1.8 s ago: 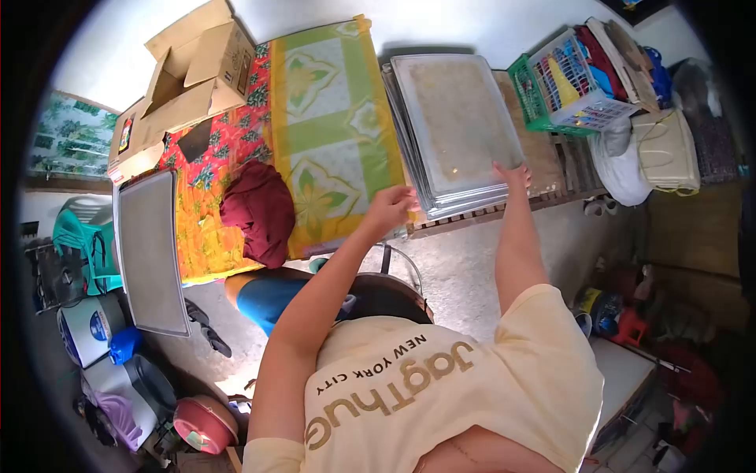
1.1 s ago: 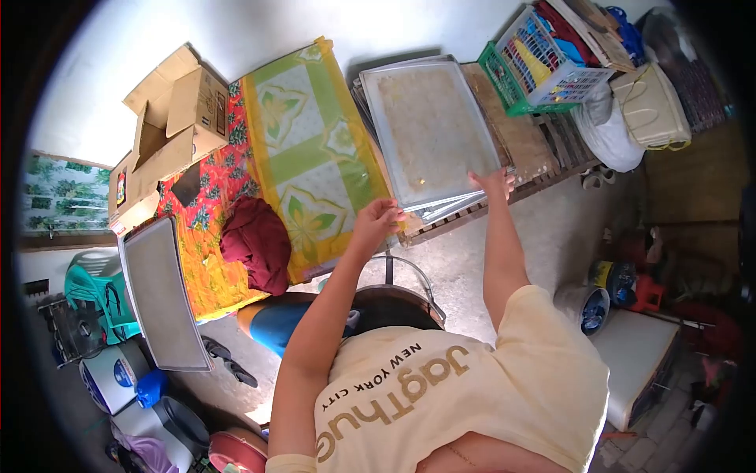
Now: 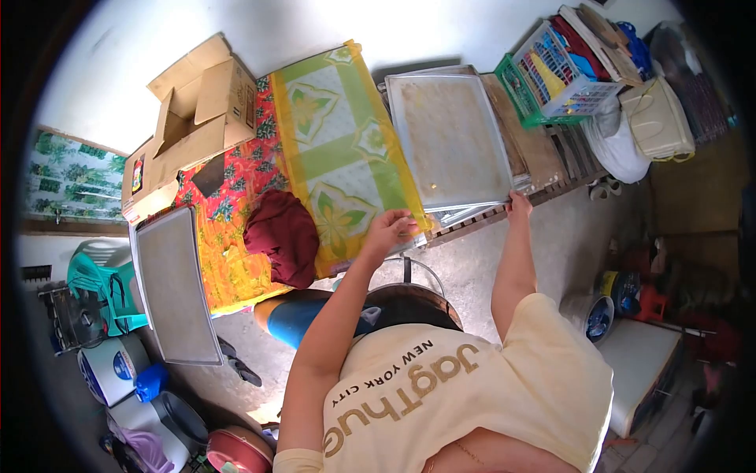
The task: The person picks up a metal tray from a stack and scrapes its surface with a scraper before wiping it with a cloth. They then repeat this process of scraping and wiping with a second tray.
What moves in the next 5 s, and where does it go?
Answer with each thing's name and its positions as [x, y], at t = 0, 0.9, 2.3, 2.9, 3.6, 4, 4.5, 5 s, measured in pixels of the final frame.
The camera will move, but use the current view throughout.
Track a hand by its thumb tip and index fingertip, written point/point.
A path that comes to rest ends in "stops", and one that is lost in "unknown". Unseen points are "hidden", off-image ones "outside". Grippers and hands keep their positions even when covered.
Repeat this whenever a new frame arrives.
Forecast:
stained metal baking tray: [449, 138] [447, 139] [469, 106] [480, 70] [319, 198] [323, 209] [306, 216] [304, 216]
maroon cloth: [282, 236] [282, 236] [282, 236] [266, 237] [220, 257] stops
left hand: [406, 217]/[409, 213] [404, 215]/[408, 211] [395, 224]/[398, 218] [316, 239]/[299, 217] [233, 242]/[227, 236] [247, 264]/[244, 263] [238, 267]/[245, 276] [237, 267]/[245, 275]
right hand: [509, 189]/[513, 189] [500, 181]/[520, 195] [534, 137]/[527, 134] [648, 122]/[637, 113] [413, 97]/[403, 107] [382, 102]/[384, 106] [248, 170]/[245, 164] [216, 206]/[201, 173]

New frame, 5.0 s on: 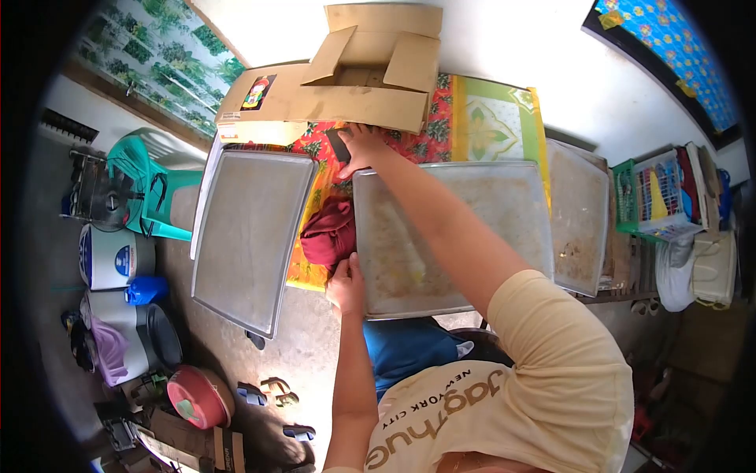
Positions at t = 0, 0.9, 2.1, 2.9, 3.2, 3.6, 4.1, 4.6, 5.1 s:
dark flat scraper: [341, 143] [347, 130] [486, 236] [502, 229] [485, 234] [474, 242] [513, 210] [502, 186] [433, 227]
left hand: [355, 254]/[354, 265] [354, 256]/[354, 267] [369, 271]/[355, 259] stops
right hand: [346, 176]/[343, 132] [329, 154]/[331, 147] [480, 234]/[497, 208] [495, 234]/[503, 206] [482, 246]/[480, 220] [473, 255]/[469, 230] [502, 209]/[521, 184] [495, 189]/[504, 166] [433, 241]/[429, 219]

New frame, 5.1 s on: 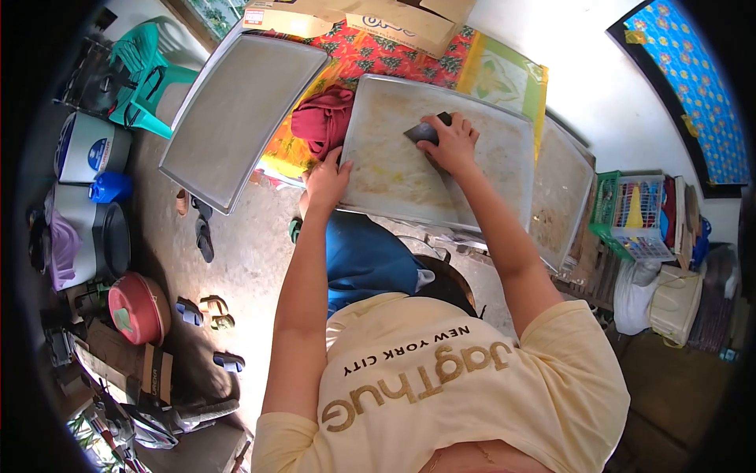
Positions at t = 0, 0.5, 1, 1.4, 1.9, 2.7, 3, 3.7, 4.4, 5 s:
dark flat scraper: [426, 131] [434, 110] [409, 84] [393, 104] [411, 89] [379, 132] [376, 146] [496, 122] [496, 118] [470, 124]
right hand: [423, 145]/[425, 122] [428, 121]/[436, 100] [407, 94]/[411, 73] [396, 116]/[395, 95] [408, 99]/[413, 79] [385, 143]/[380, 119] [379, 164]/[369, 141] [492, 128]/[504, 113] [487, 123]/[498, 107] [468, 135]/[474, 116]

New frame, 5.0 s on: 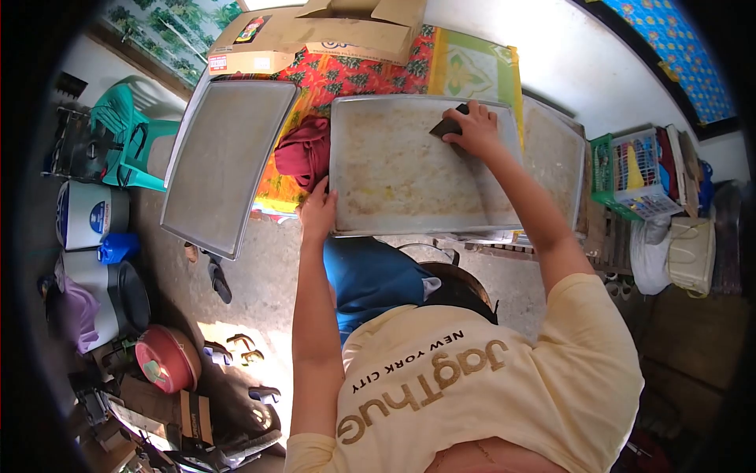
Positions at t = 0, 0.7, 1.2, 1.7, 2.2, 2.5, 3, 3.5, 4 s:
dark flat scraper: [448, 125] [440, 128] [420, 151] [449, 98] [395, 105] [392, 108] [364, 124] [369, 126] [366, 167]
right hand: [448, 137]/[449, 116] [437, 143]/[437, 122] [422, 168]/[418, 144] [445, 107]/[452, 87] [397, 115]/[395, 93] [395, 120]/[393, 97] [370, 136]/[363, 116] [369, 140]/[367, 118] [369, 181]/[360, 158]

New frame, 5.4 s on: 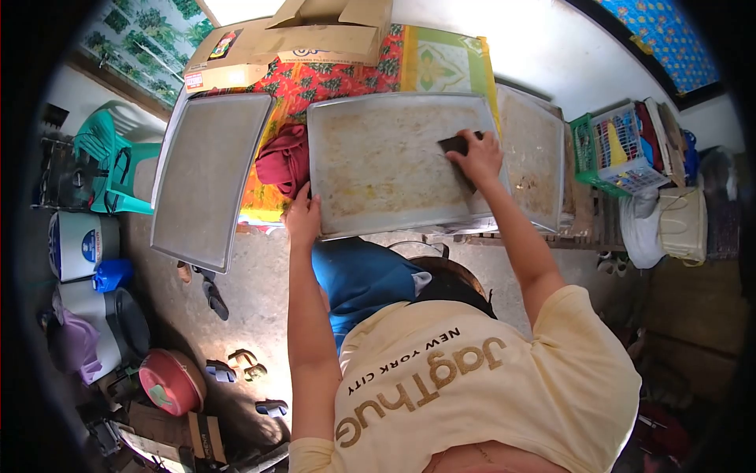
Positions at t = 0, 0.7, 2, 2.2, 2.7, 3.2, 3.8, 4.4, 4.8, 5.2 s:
dark flat scraper: [457, 150] [489, 124] [397, 135] [386, 159] [381, 171] [454, 166] [436, 164] [375, 154] [336, 158] [334, 170]
right hand: [451, 155]/[461, 135] [482, 120]/[499, 108] [396, 147]/[398, 126] [387, 171]/[385, 150] [382, 183]/[381, 161] [452, 173]/[455, 147] [432, 176]/[430, 150] [374, 165]/[372, 143] [341, 172]/[334, 153] [341, 183]/[330, 165]

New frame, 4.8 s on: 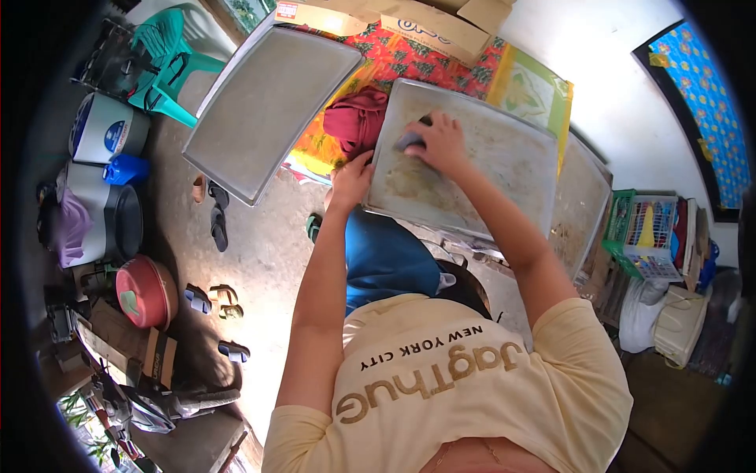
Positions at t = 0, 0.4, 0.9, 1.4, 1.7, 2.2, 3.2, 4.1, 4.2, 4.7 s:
dark flat scraper: [411, 138] [405, 148] [407, 156] [404, 168] [428, 185] [447, 175] [421, 158] [470, 184] [455, 191] [457, 187]
right hand: [410, 153]/[410, 132] [406, 163]/[403, 142] [407, 170]/[403, 151] [407, 182]/[399, 164] [428, 196]/[421, 180] [447, 188]/[445, 170] [421, 171]/[419, 152] [469, 192]/[473, 174] [455, 201]/[457, 183] [448, 178]/[445, 160]

